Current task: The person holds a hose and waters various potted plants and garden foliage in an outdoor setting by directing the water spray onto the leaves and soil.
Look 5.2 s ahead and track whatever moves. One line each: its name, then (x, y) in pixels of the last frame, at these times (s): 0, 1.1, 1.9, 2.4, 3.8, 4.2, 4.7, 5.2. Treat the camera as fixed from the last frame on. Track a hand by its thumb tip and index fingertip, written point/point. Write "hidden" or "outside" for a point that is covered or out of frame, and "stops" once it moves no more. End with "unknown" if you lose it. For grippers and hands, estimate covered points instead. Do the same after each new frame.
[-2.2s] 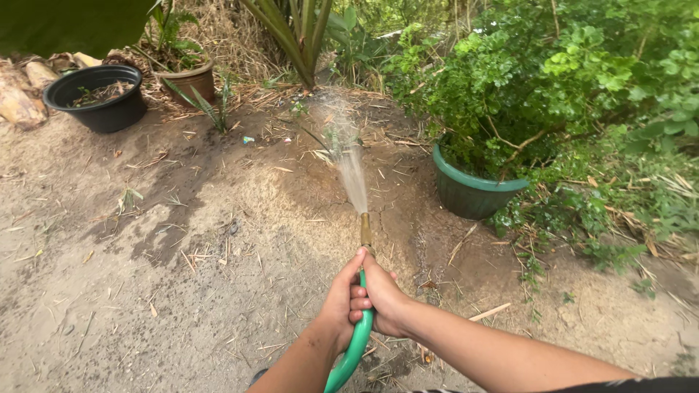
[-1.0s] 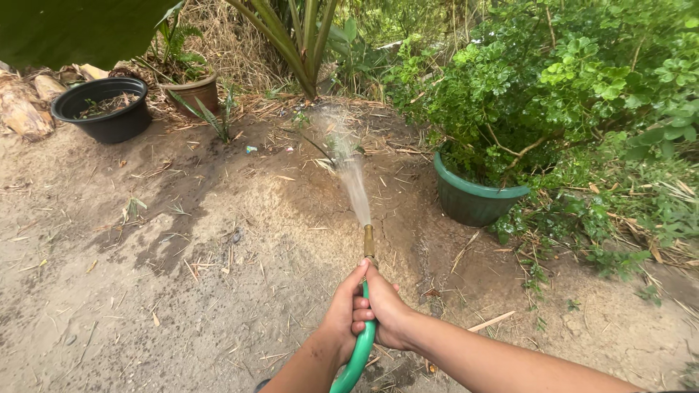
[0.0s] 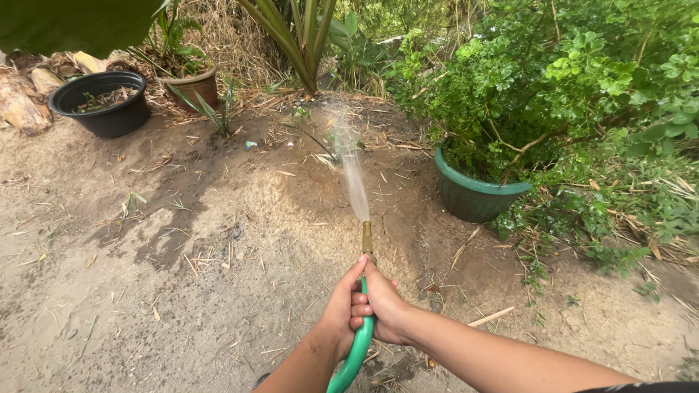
green garden hose with brass nozzle: (364, 285) (362, 283) (368, 267) (365, 270) (200, 266) (190, 281) (195, 302) (134, 379)
left hand: (361, 258)/(379, 285) (357, 255)/(381, 279) (368, 262)/(361, 291) (365, 273)/(368, 292) (201, 268)/(189, 292) (190, 288)/(178, 310) (192, 308)/(165, 336) (128, 379)/outside
right hand: (366, 258)/(358, 289) (360, 252)/(355, 284) (349, 271)/(358, 294) (350, 284)/(346, 294) (199, 287)/(189, 295) (188, 305)/(174, 312) (194, 324)/(184, 332) outside

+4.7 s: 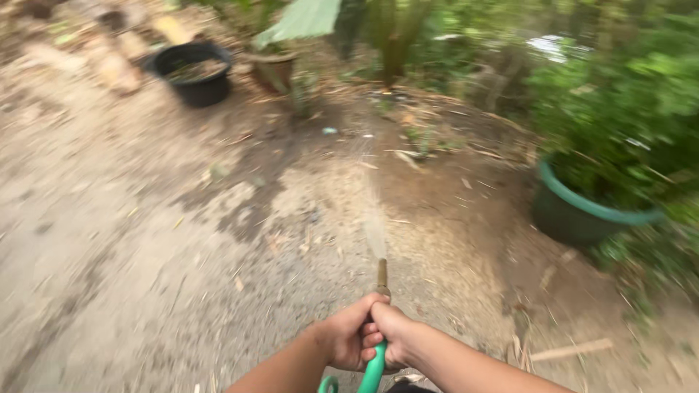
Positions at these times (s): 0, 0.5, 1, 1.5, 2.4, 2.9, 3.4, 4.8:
green garden hose with brass nozzle: (382, 290) (338, 358) outside hidden hidden hidden hidden hidden
left hand: (387, 296)/(368, 320) (337, 358)/outside outside unknown
right hand: (368, 311)/(368, 318) (330, 379)/(354, 385) outside unknown

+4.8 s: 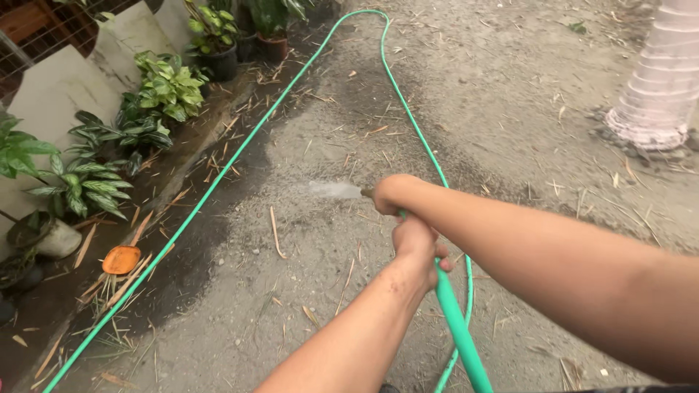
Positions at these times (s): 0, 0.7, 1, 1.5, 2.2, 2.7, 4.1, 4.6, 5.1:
green garden hose with brass nozzle: (402, 213) (240, 115) (184, 95) (154, 80) (81, 136) (52, 155) (40, 205) (59, 191) (70, 166)
left hand: (416, 202)/(429, 223) (249, 112)/(248, 148) (208, 106)/(237, 141) (170, 81)/(194, 110) (92, 127)/(130, 171) (24, 160)/(82, 167) (40, 209)/(87, 201) (62, 196)/(107, 193) (63, 167)/(106, 156)
right hand: (369, 213)/(377, 219) (227, 91)/(233, 116) (177, 100)/(190, 117) (148, 85)/(163, 94) (82, 145)/(93, 146) (45, 158)/(70, 163) (41, 200)/(65, 209) (58, 186)/(80, 196) (72, 166)/(99, 177)

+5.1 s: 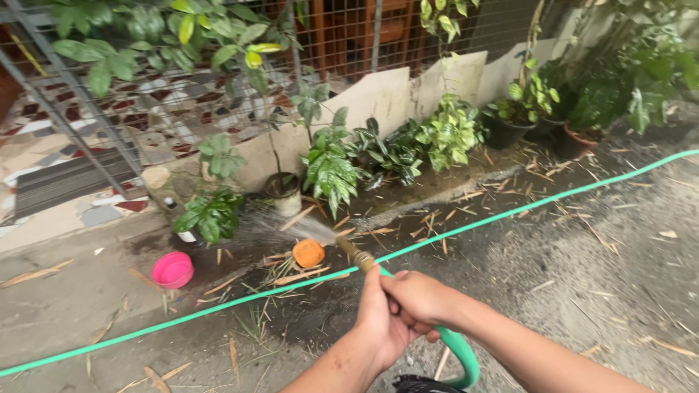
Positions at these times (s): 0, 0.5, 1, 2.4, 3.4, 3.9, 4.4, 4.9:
green garden hose with brass nozzle: (378, 269) (404, 289) (460, 282) (583, 273) (579, 283) (581, 285) (571, 281) (573, 279)
left hand: (372, 265)/(414, 276) (407, 285)/(437, 305) (485, 297)/(484, 315) (602, 294)/(601, 314) (598, 300)/(603, 322) (599, 301)/(604, 325) (590, 295)/(595, 317) (592, 294)/(599, 318)
right hand: (381, 273)/(395, 305) (414, 296)/(412, 327) (469, 297)/(465, 319) (591, 288)/(609, 311) (588, 296)/(597, 315) (588, 297)/(611, 326) (579, 293)/(592, 317) (582, 292)/(601, 317)

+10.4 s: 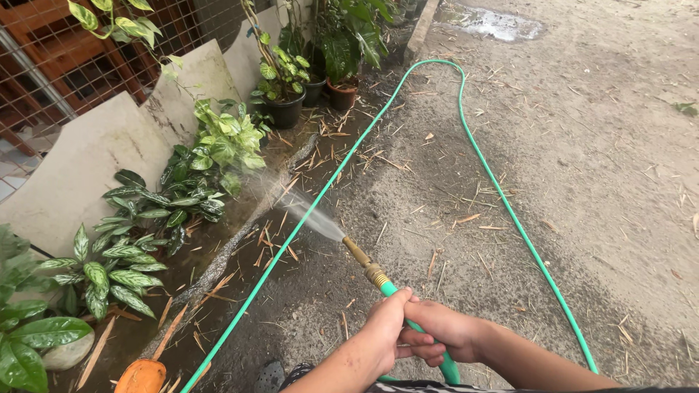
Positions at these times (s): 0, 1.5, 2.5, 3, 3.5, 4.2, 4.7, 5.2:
green garden hose with brass nozzle: (389, 289) (371, 276) (352, 280) (355, 275) (330, 257) (221, 227) (172, 232) (164, 227)
left hand: (406, 288)/(416, 302) (348, 233)/(386, 264) (343, 230)/(370, 265) (347, 225)/(372, 260) (326, 213)/(356, 251) (225, 187)/(252, 219) (181, 193)/(206, 227) (173, 191)/(200, 223)
right hand: (395, 305)/(404, 326) (361, 249)/(364, 293) (353, 249)/(367, 307) (359, 245)/(369, 300) (333, 229)/(338, 280) (221, 199)/(215, 245) (171, 203)/(159, 249) (163, 200)/(151, 244)

